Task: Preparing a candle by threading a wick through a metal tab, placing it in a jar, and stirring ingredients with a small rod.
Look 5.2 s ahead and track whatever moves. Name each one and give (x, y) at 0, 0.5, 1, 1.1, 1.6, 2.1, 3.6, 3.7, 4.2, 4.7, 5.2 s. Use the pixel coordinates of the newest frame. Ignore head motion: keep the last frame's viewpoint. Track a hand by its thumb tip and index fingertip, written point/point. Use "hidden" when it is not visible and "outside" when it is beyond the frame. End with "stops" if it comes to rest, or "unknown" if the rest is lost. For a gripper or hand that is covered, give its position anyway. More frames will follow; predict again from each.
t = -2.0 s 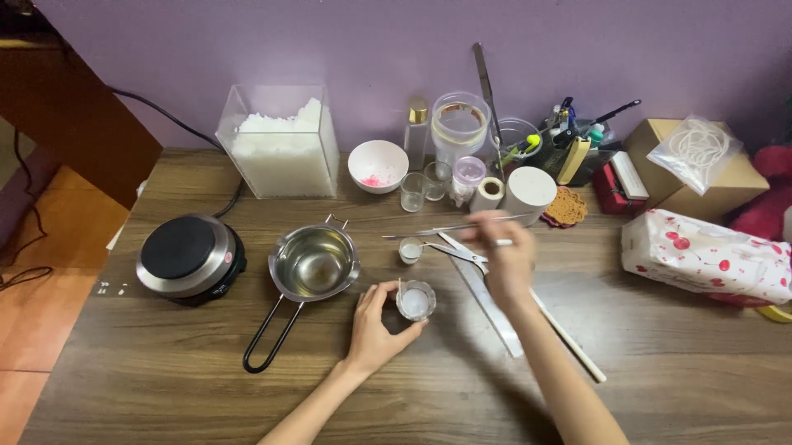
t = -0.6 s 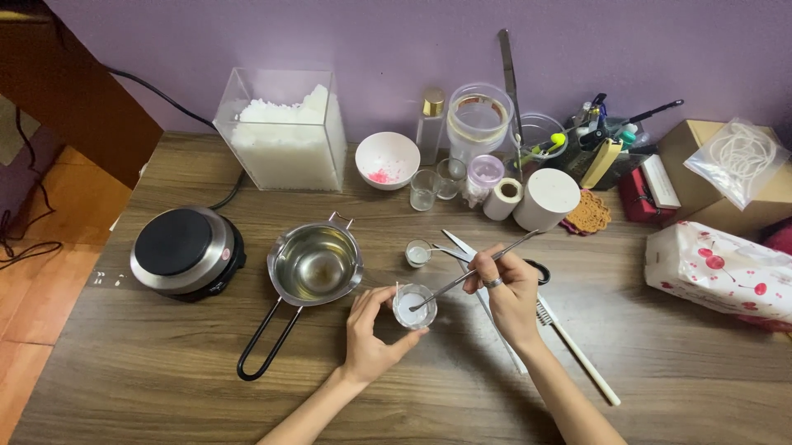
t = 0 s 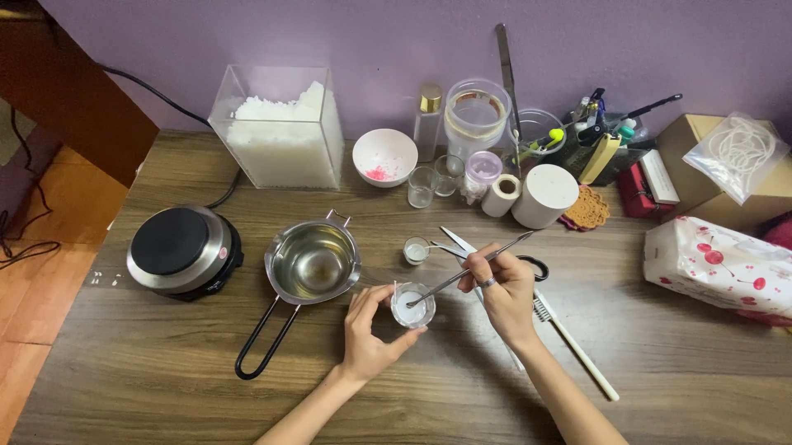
thin metal stirring rod: (471, 268) (476, 267) (474, 268) (477, 270) (466, 296) (463, 294) (461, 301) (461, 302) (470, 298) (471, 301) (478, 311)
right hand: (471, 254)/(467, 270) (478, 253)/(473, 270) (480, 254)/(473, 271) (484, 258)/(476, 277) (464, 291)/(455, 301) (462, 289)/(455, 298) (457, 303)/(452, 304) (457, 302)/(452, 303) (471, 295)/(458, 302) (473, 296)/(462, 301) (480, 307)/(470, 313)

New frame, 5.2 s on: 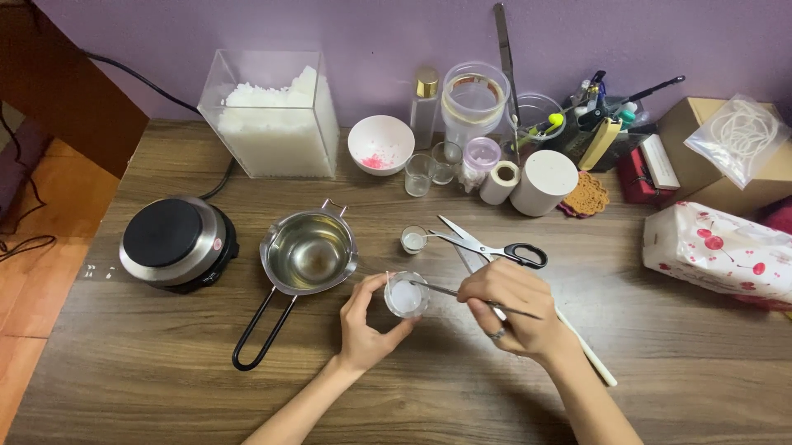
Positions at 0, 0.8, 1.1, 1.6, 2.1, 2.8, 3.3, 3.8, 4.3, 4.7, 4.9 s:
small glass candle jar with wick: (407, 295) (410, 315) (412, 312) (406, 311) (405, 311) (403, 312) (403, 312) (402, 309) (403, 308) (403, 301) (403, 301)
thin metal stirring rod: (475, 299) (472, 307) (467, 302) (459, 307) (458, 309) (459, 309) (457, 310) (468, 308) (460, 308) stops
left hand: (417, 316)/(391, 279) (411, 338)/(406, 290) (407, 337)/(407, 286) (402, 335)/(403, 280) (403, 336)/(402, 281) (402, 337)/(401, 284) (403, 337)/(399, 284) (406, 333)/(395, 282) (410, 330)/(395, 281) (409, 322)/(392, 277) (411, 321)/(393, 277)
right hand: (477, 295)/(466, 302) (472, 305)/(458, 311) (465, 301)/(455, 306) (459, 311)/(448, 312) (458, 315)/(448, 315) (459, 313)/(450, 315) (454, 316)/(445, 315) (467, 313)/(457, 313) (458, 312)/(451, 310) stops

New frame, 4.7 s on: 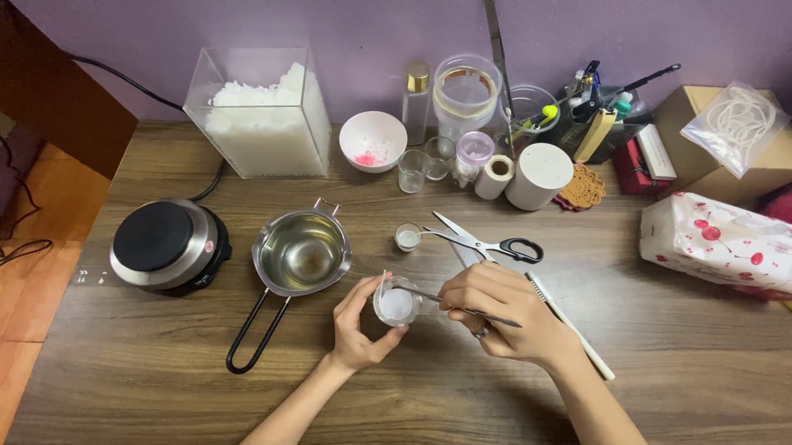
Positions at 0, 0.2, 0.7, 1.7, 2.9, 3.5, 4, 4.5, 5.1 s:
thin metal stirring rod: (454, 305) (451, 305) (448, 304) (436, 303) (435, 306) (437, 300) (428, 301) (435, 300) (428, 308)
left hand: (403, 322)/(386, 277) (406, 321)/(387, 277) (406, 319)/(387, 277) (408, 314)/(383, 277) (407, 310)/(378, 276) stops
right hand: (450, 309)/(447, 309) (447, 308)/(442, 308) (443, 306)/(440, 309) (437, 308)/(435, 307) (438, 308)/(438, 309) (437, 306)/(437, 305) (428, 307)/(430, 305) (433, 308)/(437, 306) (425, 311)/(428, 310)

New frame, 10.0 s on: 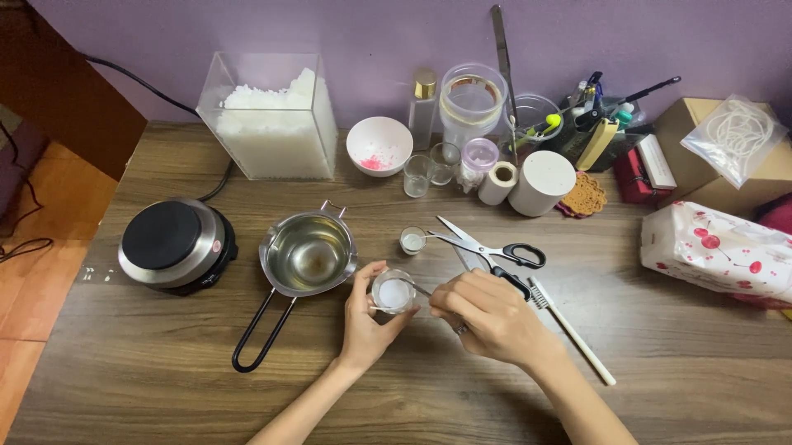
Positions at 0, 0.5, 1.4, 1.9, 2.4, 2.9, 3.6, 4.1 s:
right hand: (434, 301)/(440, 308) (425, 309)/(431, 309) (431, 303)/(437, 308) (432, 307)/(437, 307) (432, 307)/(437, 308) (423, 315)/(430, 312) (427, 310)/(430, 309) (433, 304)/(427, 306)

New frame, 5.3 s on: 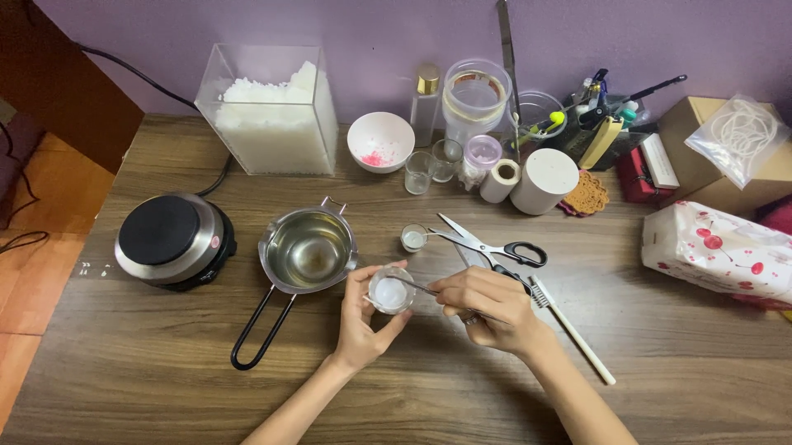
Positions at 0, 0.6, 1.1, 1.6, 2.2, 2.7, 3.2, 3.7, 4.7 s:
small glass candle jar with wick: (391, 290) (393, 291) (392, 294) (394, 299) (389, 296) (396, 301) (396, 303) (397, 304) (402, 309)
thin metal stirring rod: (444, 297) (445, 296) (447, 299) (447, 303) (443, 310) (441, 312) (439, 315) (434, 319) (458, 321)
left hand: (416, 311)/(387, 267) (418, 315)/(392, 264) (419, 316)/(395, 265) (417, 321)/(402, 274) (417, 315)/(397, 276) (423, 323)/(412, 277) (423, 323)/(412, 285) (423, 324)/(411, 287) (427, 331)/(416, 291)
right hand: (438, 305)/(434, 306) (438, 304)/(434, 305) (440, 307)/(435, 307) (443, 305)/(439, 311) (444, 318)/(440, 315) (465, 315)/(435, 321) (443, 313)/(433, 324) (446, 316)/(426, 327) (461, 316)/(446, 328)

